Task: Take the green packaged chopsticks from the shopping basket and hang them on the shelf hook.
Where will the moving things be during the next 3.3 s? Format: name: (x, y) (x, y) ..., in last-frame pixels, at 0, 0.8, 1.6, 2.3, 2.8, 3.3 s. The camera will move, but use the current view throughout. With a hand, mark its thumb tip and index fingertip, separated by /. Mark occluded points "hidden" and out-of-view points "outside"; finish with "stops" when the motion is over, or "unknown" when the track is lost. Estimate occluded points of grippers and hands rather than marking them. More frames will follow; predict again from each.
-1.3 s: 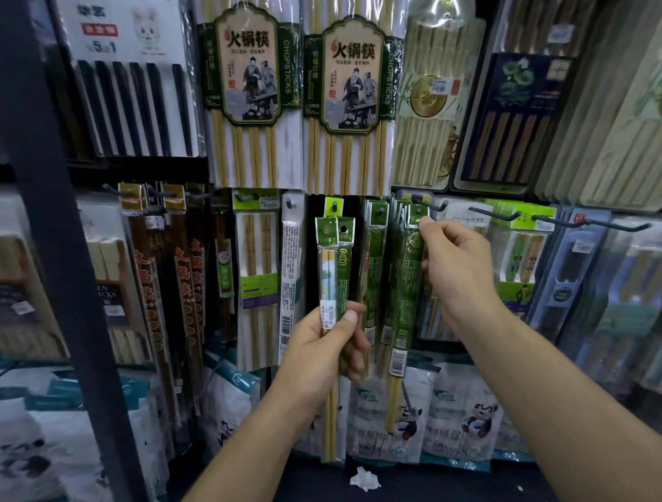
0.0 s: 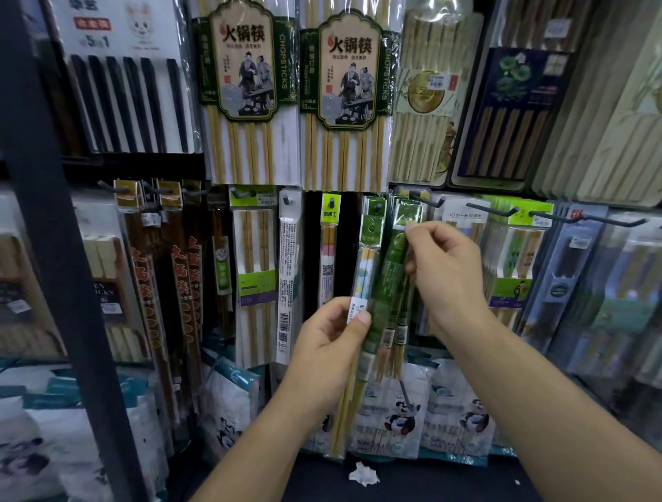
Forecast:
green chopstick pack with barcode: (384, 305) (407, 301) hidden hidden hidden hidden
green chopstick pack with blue-white label: (355, 321) (347, 330) (404, 303) (405, 298) (403, 283) (402, 282)
left hand: (364, 313)/(381, 311) (356, 313)/(364, 300) (415, 284)/(403, 262) (408, 279)/(396, 263) (409, 256)/(382, 246) (406, 254)/(387, 244)
right hand: (409, 223)/(401, 248) (421, 217)/(422, 245) (421, 212)/(413, 231) (421, 230)/(422, 250) (419, 254)/(404, 238) (411, 250)/(380, 252)

